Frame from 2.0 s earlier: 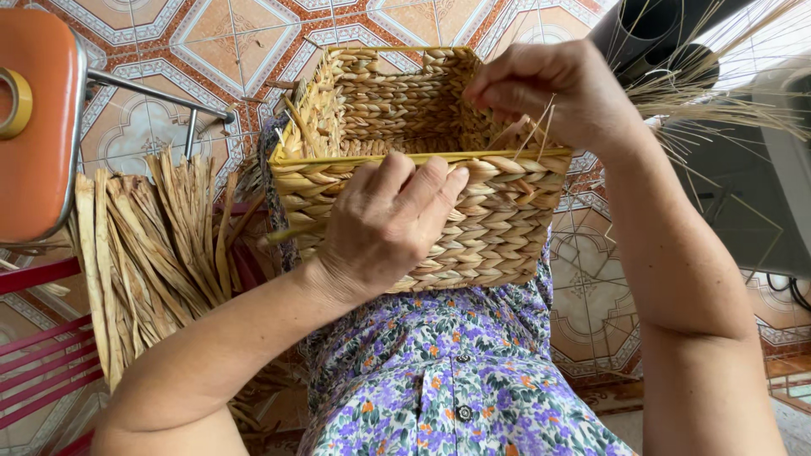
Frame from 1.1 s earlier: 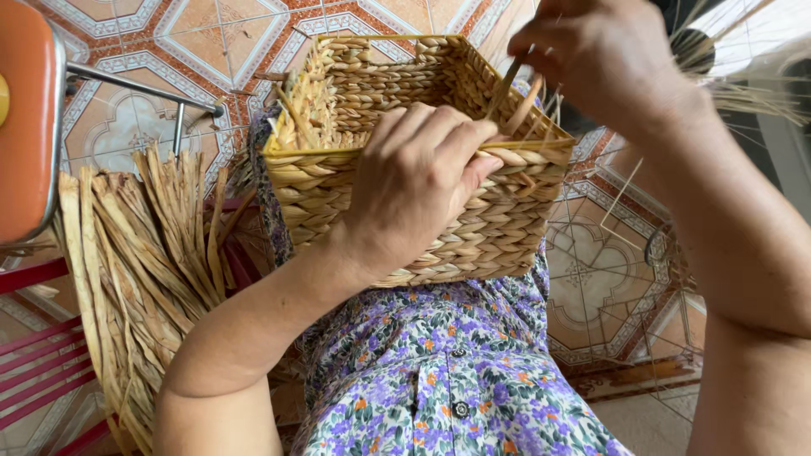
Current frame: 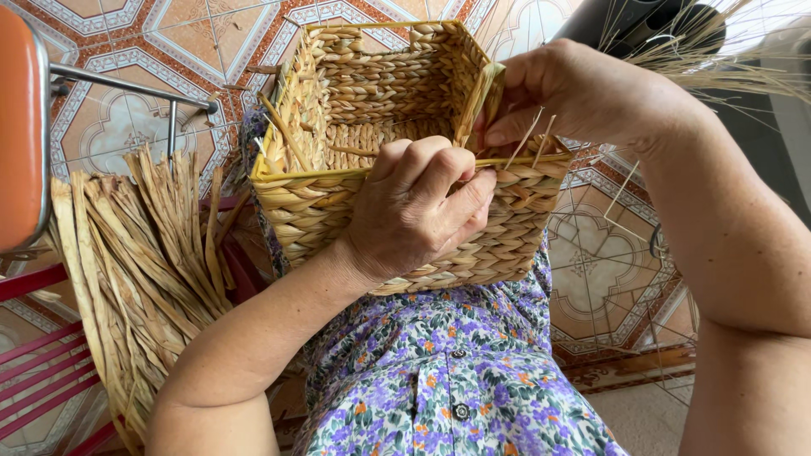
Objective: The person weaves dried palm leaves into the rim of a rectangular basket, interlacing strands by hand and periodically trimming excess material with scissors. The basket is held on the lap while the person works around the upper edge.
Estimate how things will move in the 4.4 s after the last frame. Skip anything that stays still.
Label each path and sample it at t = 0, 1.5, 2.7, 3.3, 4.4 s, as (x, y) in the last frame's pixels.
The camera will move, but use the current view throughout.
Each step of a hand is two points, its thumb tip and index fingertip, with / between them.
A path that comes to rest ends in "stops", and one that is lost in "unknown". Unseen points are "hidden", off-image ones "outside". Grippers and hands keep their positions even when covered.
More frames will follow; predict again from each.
dried palm leaf strand: (479, 101) (579, 195) (506, 194) (495, 183) hidden
left hand: (476, 195)/(487, 176) (490, 173)/(482, 159) (504, 169)/(493, 159) (492, 157)/(506, 151) (499, 177)/(507, 165)
right hand: (490, 138)/(484, 126) (654, 215)/(628, 221) (528, 192)/(520, 168) (537, 201)/(533, 163) (535, 134)/(539, 136)

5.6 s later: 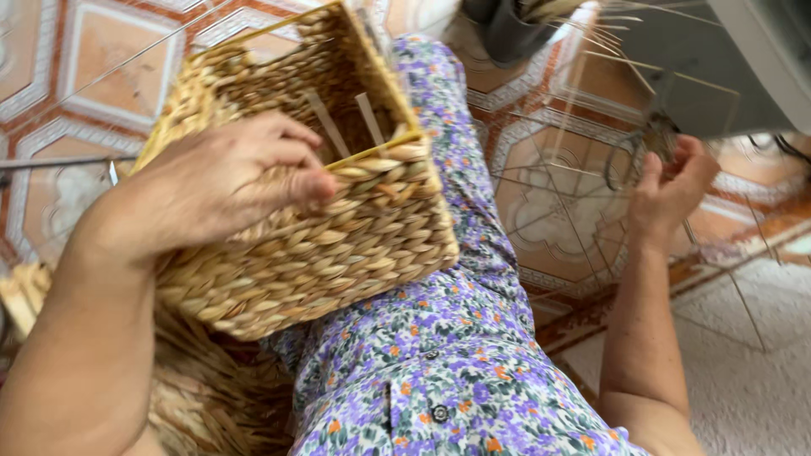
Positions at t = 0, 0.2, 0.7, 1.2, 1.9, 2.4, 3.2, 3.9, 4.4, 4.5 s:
rectangular woven basket: (304, 177) (290, 185) (271, 184) (265, 188) (267, 190) (287, 179) (288, 180) (264, 192) stops
metal scissors: (656, 127) (640, 134) (665, 137) (451, 177) (481, 186) (441, 184) (429, 204) (448, 108) (437, 107) (455, 87)
left hand: (323, 183)/(312, 181) (291, 143)/(271, 130) (377, 182)/(375, 178) (366, 170)/(351, 166) (302, 184)/(275, 167) (334, 203)/(345, 192) (331, 187)/(343, 188) (378, 99)/(365, 96) (354, 74)/(338, 67) (311, 52)/(275, 21)
right hand: (651, 141)/(679, 124) (621, 150)/(658, 126) (640, 146)/(685, 95) (490, 181)/(480, 118) (525, 185)/(508, 133) (498, 181)/(472, 131) (488, 196)/(456, 149) (524, 158)/(481, 62) (527, 122)/(478, 58) (528, 117)/(494, 48)

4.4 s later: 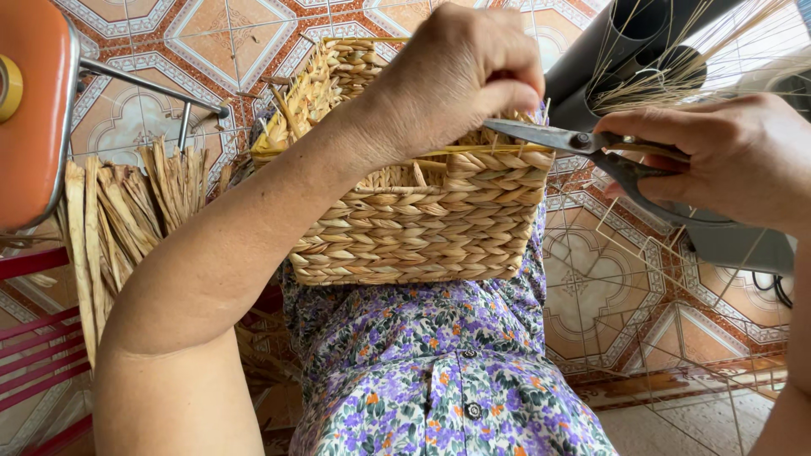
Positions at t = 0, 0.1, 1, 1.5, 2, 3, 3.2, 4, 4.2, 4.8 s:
rectangular woven basket: (405, 162) (409, 165) (406, 170) (407, 174) (337, 182) (398, 125) (413, 137) (403, 132) (408, 136) (402, 132)
metal scissors: (582, 142) (602, 131) (477, 210) (508, 210) (646, 121) (584, 111) (580, 112) stops
left hand: (529, 98)/(519, 88) (507, 71)/(489, 41) (503, 157)/(471, 144) (519, 139)/(519, 105) (272, 104)/(297, 118) (230, 38)/(237, 45) (338, 70)/(321, 57) (319, 21)/(316, 18) (319, 26)/(298, 11) (371, 32)/(369, 31)
right hand: (626, 183)/(605, 122) (627, 179)/(620, 118) (525, 230)/(503, 175) (525, 232)/(533, 175) (611, 137)/(622, 114) (549, 110)/(571, 100) (545, 113)/(568, 102) stops

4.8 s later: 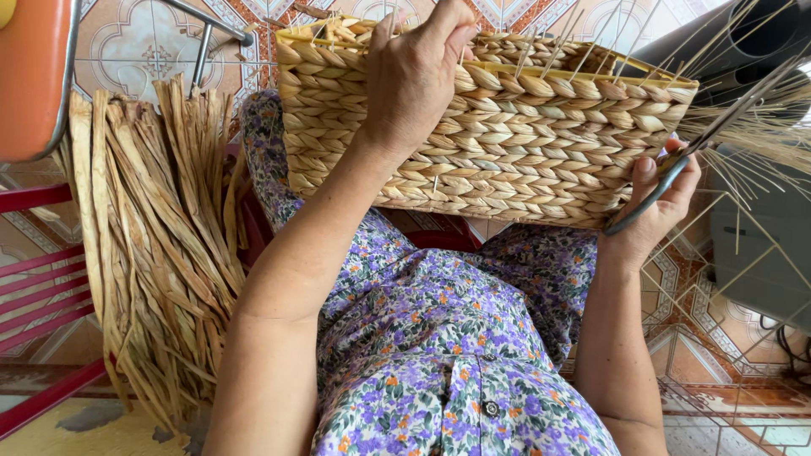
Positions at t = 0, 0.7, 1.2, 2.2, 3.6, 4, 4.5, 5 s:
metal scissors: (694, 147) (698, 152) (736, 129) (718, 104) (655, 89) (611, 77) (613, 82) (647, 76)
left hand: (483, 7)/(481, 3) outside (685, 63)/(699, 5) outside outside (578, 25)/(531, 47) (584, 24)/(558, 24) (584, 21)/(563, 17)
right hand: (650, 140)/(679, 129) (662, 158)/(680, 138) (735, 181)/(750, 121) (718, 173)/(750, 101) (661, 149)/(685, 79) (614, 144)/(634, 67) (628, 143)/(641, 74) (653, 141)/(660, 67)

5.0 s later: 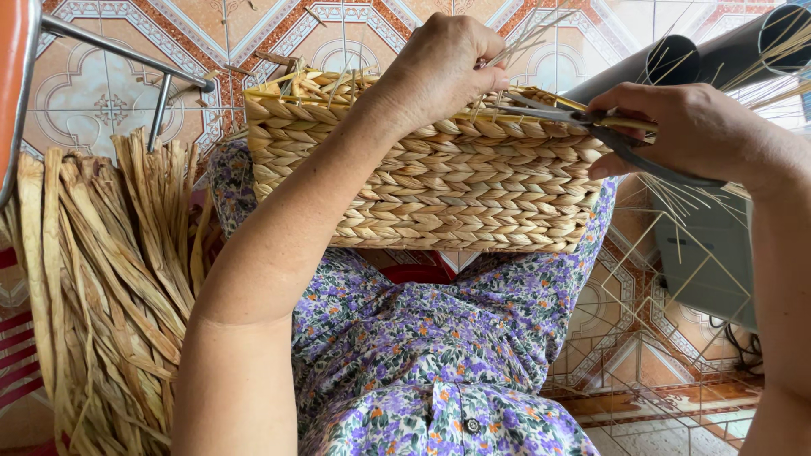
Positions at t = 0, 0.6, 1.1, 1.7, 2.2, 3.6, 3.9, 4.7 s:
metal scissors: (579, 117) (543, 118) (525, 118) (485, 107) (481, 101) (417, 91) (388, 85) (376, 76)
bunch of thin reed ends: (509, 51) (517, 50) (305, 25) (439, 24) (250, 32) hidden hidden hidden
left hand: (520, 74)/(502, 71) (528, 66)/(516, 67) outside (449, 47)/(429, 59) (255, 8)/(262, 26) (227, 54)/(193, 31) (300, 95)/(282, 92) (257, 85)/(247, 59)
right hand: (591, 172)/(589, 108) (563, 160)/(562, 108) (537, 170)/(545, 105) (499, 158)/(503, 102) (495, 158)/(507, 96) (436, 148)/(446, 90) (407, 139)/(414, 78) (391, 122)/(404, 71)

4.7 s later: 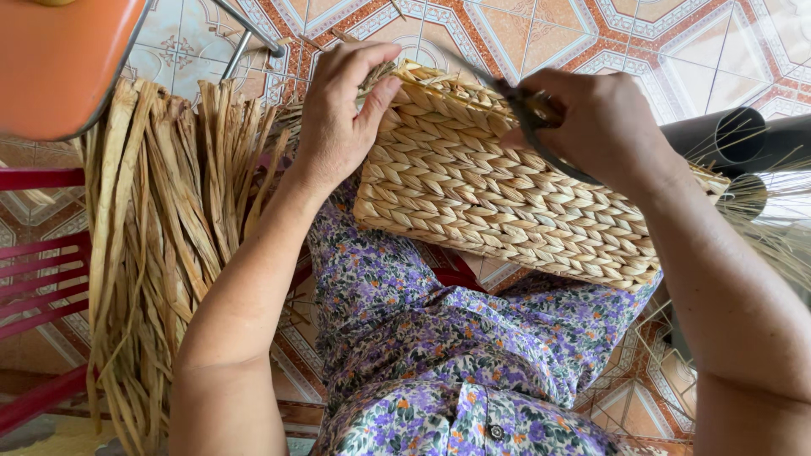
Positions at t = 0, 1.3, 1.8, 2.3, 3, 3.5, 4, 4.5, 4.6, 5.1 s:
rectangular woven basket: (522, 184) (531, 182) (530, 186) (522, 184) (511, 185) (497, 181) (488, 179) (498, 180) (494, 178) (521, 186)
metal scissors: (504, 89) (514, 202) (496, 182) (555, 237) (571, 220) (568, 211) (616, 229) (689, 267) (732, 287) (709, 306)
left hand: (403, 73)/(399, 46) (464, 96)/(463, 44) (508, 132)/(490, 106) (500, 131)/(485, 124) (585, 147)/(595, 106) (566, 164)/(531, 162) (633, 186)/(605, 180) (664, 180)/(659, 172) (648, 182)/(647, 175) (492, 120)/(489, 78)
right hand: (508, 136)/(531, 90) (517, 220)/(537, 169) (505, 209)/(524, 155) (561, 252)/(582, 208) (577, 235)/(599, 193) (568, 242)/(598, 188) (607, 246)/(646, 204) (651, 276)/(717, 249) (680, 289)/(733, 272) (670, 301)/(694, 294)

